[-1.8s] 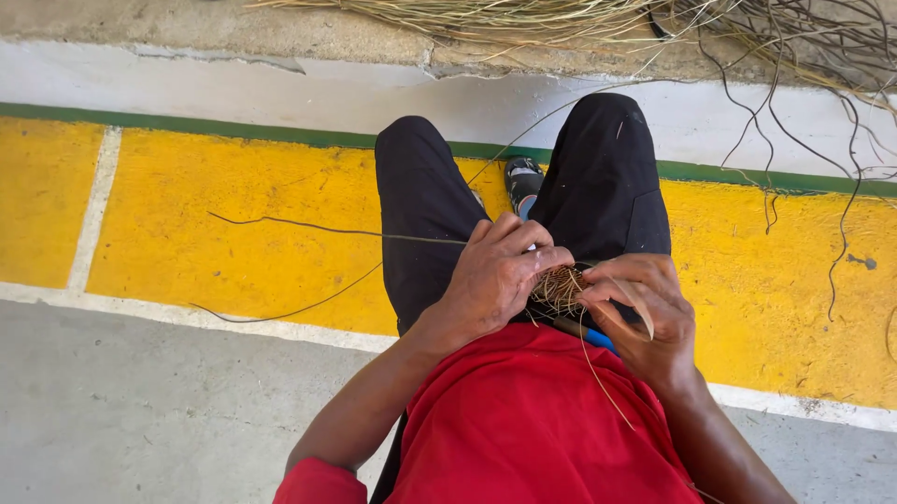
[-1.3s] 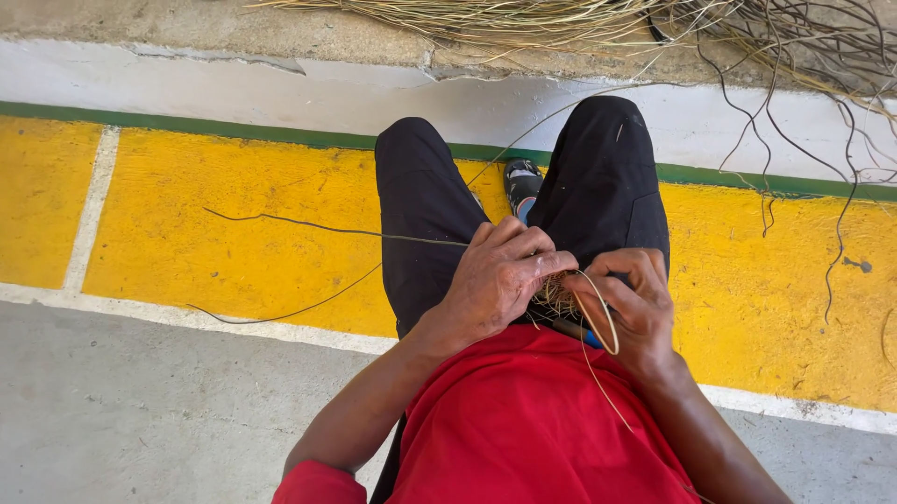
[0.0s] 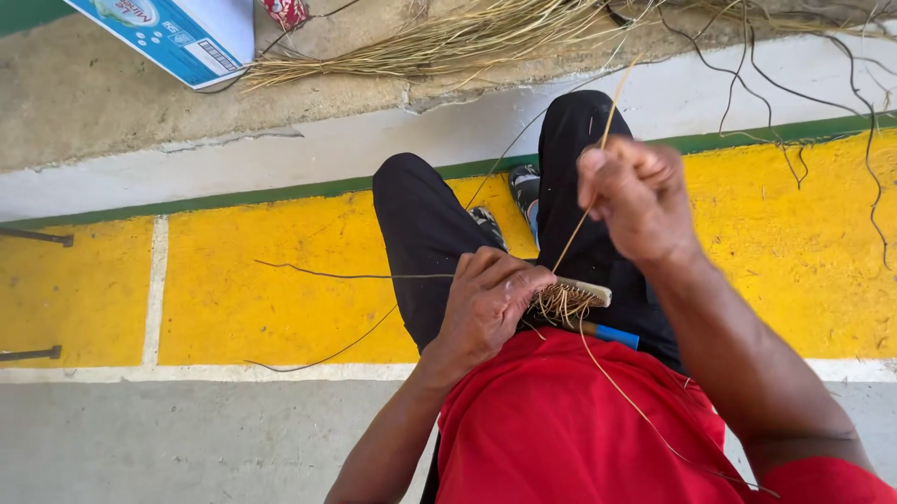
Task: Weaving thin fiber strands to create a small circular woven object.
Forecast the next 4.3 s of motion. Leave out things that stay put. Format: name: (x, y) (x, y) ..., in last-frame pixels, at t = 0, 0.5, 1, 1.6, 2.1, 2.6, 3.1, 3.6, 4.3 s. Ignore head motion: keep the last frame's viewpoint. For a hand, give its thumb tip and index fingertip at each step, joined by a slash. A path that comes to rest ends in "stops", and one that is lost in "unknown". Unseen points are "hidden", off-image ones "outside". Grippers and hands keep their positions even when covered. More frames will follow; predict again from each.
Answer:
small circular woven piece: (556, 300) (551, 290) (552, 285) (550, 282) (550, 285) (548, 285) (551, 294) (552, 298) (562, 302)
pale fiber strand: (600, 154) (549, 261) (509, 190) (577, 177) (605, 239) (607, 234) (570, 314) (565, 214) (528, 222)
left hand: (533, 291)/(548, 274) (532, 273)/(541, 262) (529, 267)/(541, 261) (524, 269)/(549, 250) (531, 270)/(555, 249) (536, 269)/(555, 248) (531, 286)/(552, 268) (526, 290)/(545, 275) (528, 303)/(549, 289)
right hand: (589, 165)/(593, 210) (550, 252)/(552, 245) (535, 196)/(564, 214) (574, 270)/(581, 254) (565, 276)/(567, 269) (565, 274)/(568, 267) (564, 262)/(554, 251) (587, 180)/(580, 164) (525, 156)/(545, 176)

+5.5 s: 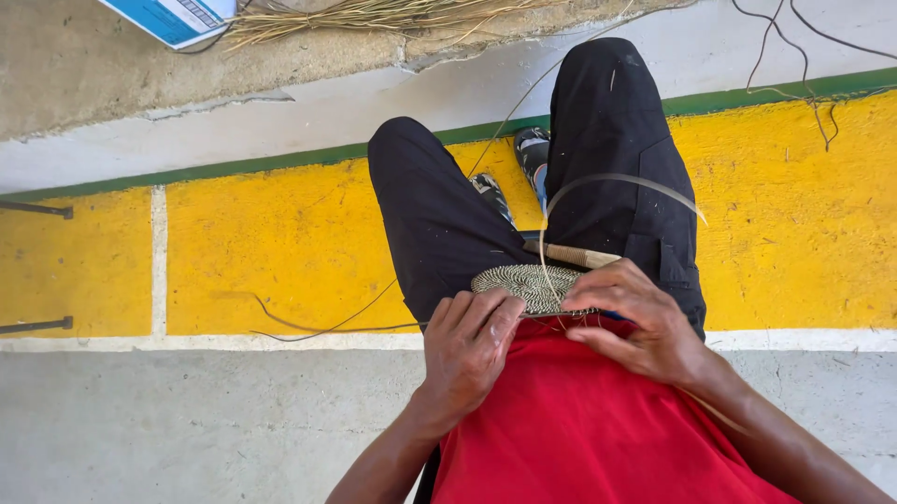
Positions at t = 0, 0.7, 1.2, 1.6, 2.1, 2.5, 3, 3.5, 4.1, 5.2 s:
small circular woven piece: (533, 288) (542, 285) (549, 290) (547, 289) (569, 284) (576, 288) (573, 271) (558, 273) (558, 282) (569, 276)
pale fiber strand: (589, 178) (574, 162) (585, 160) (581, 153) (572, 152) (593, 162) (706, 254) (647, 254) (609, 260) (561, 186)
left hand: (518, 315)/(522, 297) (531, 320)/(532, 303) (539, 314)/(538, 301) (535, 307)/(534, 298) (558, 289)/(563, 275) (547, 283)/(562, 270) (547, 255)/(579, 237) (547, 255)/(572, 237) (546, 259)/(571, 242) (545, 258)/(554, 248)
right hand: (575, 334)/(570, 307) (583, 320)/(573, 308) (583, 317)/(580, 306) (585, 313)/(570, 302) (583, 281)/(586, 251) (578, 223)/(586, 250) (805, 325)/(776, 323) (583, 275)/(588, 264) (580, 269)/(580, 256) (553, 206)/(575, 232)

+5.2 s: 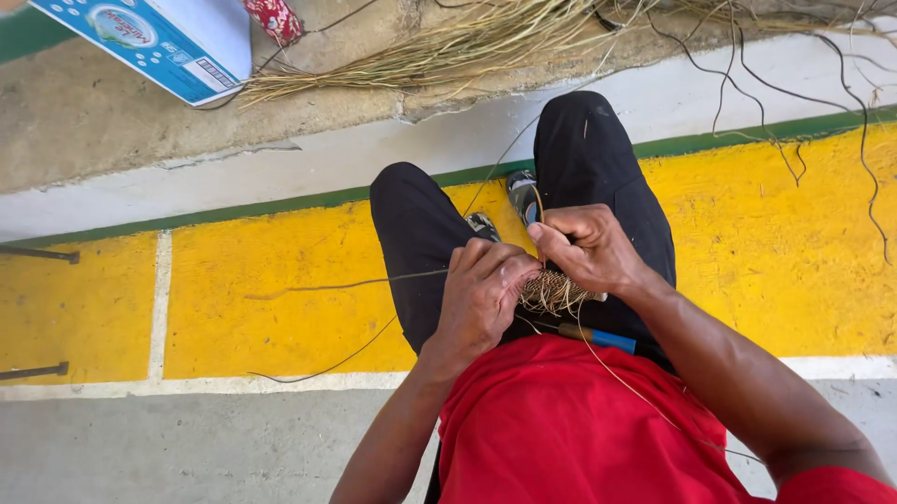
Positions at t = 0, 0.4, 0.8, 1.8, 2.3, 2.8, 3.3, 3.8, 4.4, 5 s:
small circular woven piece: (551, 291) (549, 285) (542, 286) (551, 288) (551, 291) (556, 296) (523, 305) (531, 314) (541, 304) (556, 299)
pale fiber strand: (540, 210) (616, 264) (579, 250) (550, 298) (541, 245) (546, 189) (573, 212) (562, 204) (571, 202) (568, 186)
left hand: (529, 275)/(536, 266) (522, 272)/(544, 255) (521, 273)/(543, 252) (528, 280)/(545, 259) (528, 280)/(545, 263) (529, 302)/(543, 284) (504, 335)/(501, 312) (504, 327)/(512, 314) (531, 322)/(525, 308) (536, 301)/(540, 288)
right hand: (534, 228)/(555, 251) (608, 261)/(598, 259) (573, 290)/(579, 262) (549, 251)/(541, 243) (534, 237)/(534, 232) (549, 174)/(571, 189) (565, 332)/(553, 315) (578, 333)/(564, 321) (576, 322)/(570, 310) (562, 259)/(558, 266)

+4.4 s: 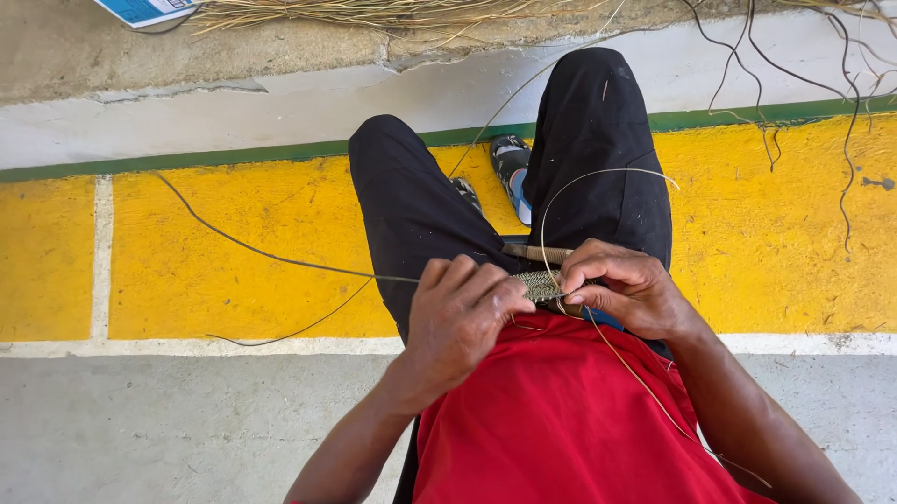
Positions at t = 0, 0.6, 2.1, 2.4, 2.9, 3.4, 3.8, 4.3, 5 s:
small circular woven piece: (538, 286) (557, 282) (545, 264) (540, 267) (553, 271) (554, 263) (554, 262) (552, 265) (545, 257)
pale fiber strand: (580, 178) (576, 160) (615, 213) (592, 237) (567, 275) (566, 225) (592, 176) (641, 237) (604, 189)
left hand: (528, 305)/(524, 290) (534, 283)/(542, 270) (535, 237)/(557, 216) (534, 238)/(558, 216) (526, 249)/(564, 238) (525, 248)/(562, 232) (533, 246)/(551, 226) (520, 242)/(555, 221) (523, 236)/(555, 212)
right hand: (571, 306)/(566, 293) (562, 239)/(556, 246) (568, 247)/(573, 239) (562, 249)/(561, 234) (560, 233)/(552, 228) (562, 211)/(552, 208) (580, 167)/(584, 210) (669, 278)/(659, 248) (574, 239)/(577, 232)

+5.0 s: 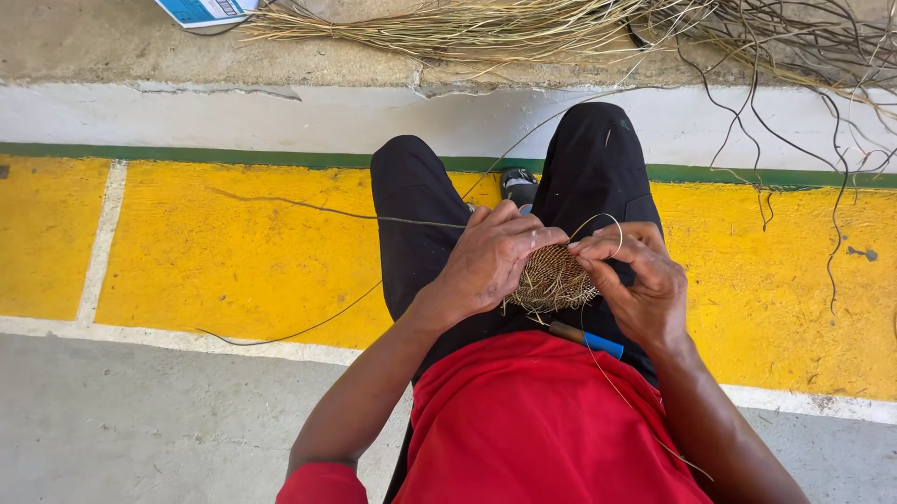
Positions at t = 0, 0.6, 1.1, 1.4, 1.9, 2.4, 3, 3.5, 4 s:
small circular woven piece: (549, 276) (547, 274) (551, 279) (546, 283) (546, 272) (539, 251) (558, 269) (562, 276) (545, 275)
pale fiber strand: (610, 217) (601, 214) (609, 218) (596, 240) (590, 211) (566, 155) (589, 215) (588, 225) (539, 164)
blue-handled awl: (584, 337) (584, 337) (584, 337) (584, 337) (584, 337) (583, 334) (576, 342) (578, 355) (596, 371)
wooden-handled knife: hidden hidden hidden hidden (593, 275) (586, 253) (582, 255) stops
left hand: (531, 256)/(563, 235) (526, 253)/(560, 227) (538, 261)/(554, 239) (538, 275)/(540, 258) (524, 261)/(518, 245) (517, 242)/(506, 233) (538, 282)/(533, 275) (541, 301)/(540, 293) (525, 273)/(519, 265)
right hand: (579, 261)/(583, 254) (572, 254)/(576, 246) (562, 265)/(572, 246) (546, 281)/(557, 265) (562, 280)/(573, 253) (571, 341)/(573, 312) (575, 313)/(548, 296) (583, 320)/(553, 303) (586, 380)/(576, 340)

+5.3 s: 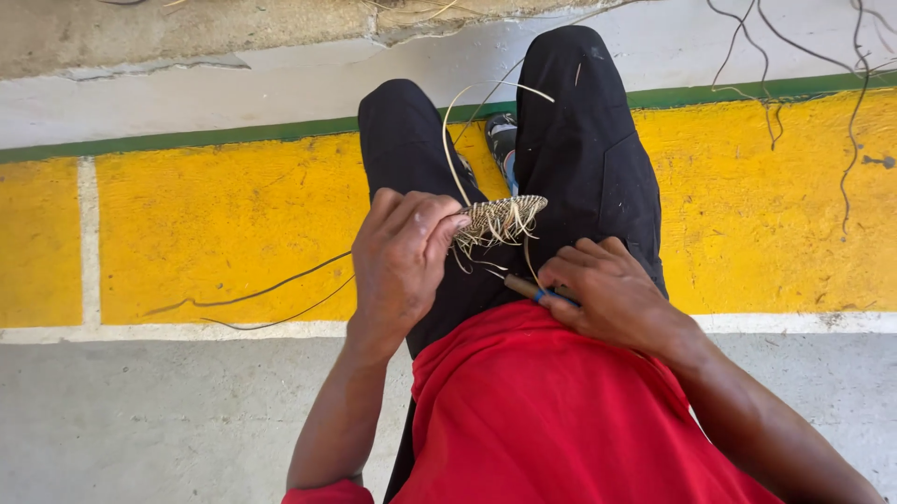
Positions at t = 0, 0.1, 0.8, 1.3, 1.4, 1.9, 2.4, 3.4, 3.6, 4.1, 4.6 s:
small circular woven piece: (492, 220) (494, 221) (547, 246) (536, 262) (532, 257) (527, 266) (545, 267) (552, 265) (543, 244) (534, 232) (529, 235)
pale fiber strand: (469, 87) (466, 88) (555, 133) (546, 166) (554, 178) (553, 169) (544, 148) (576, 164) (620, 217) (578, 160) (579, 190)
blue-handled awl: (540, 294) (535, 289) (585, 305) stops
left hand: (463, 216)/(457, 206) (464, 220)/(456, 210) (522, 239)/(525, 232) (536, 280)/(533, 266) (527, 288)/(523, 269) (497, 282)/(505, 273) (522, 270)/(535, 257) (526, 257)/(538, 239) (512, 230)/(535, 206) (514, 205)/(540, 182) (514, 205)/(540, 184)
right hand: (545, 301)/(549, 279) (555, 301)/(550, 286) (587, 333)/(576, 292) (555, 286)/(548, 262) (567, 282)/(562, 264) (572, 287)/(558, 272) (565, 263)/(564, 244) (545, 224)/(557, 242) (597, 214)/(580, 218) (558, 220)/(563, 205) (544, 213)/(547, 201)

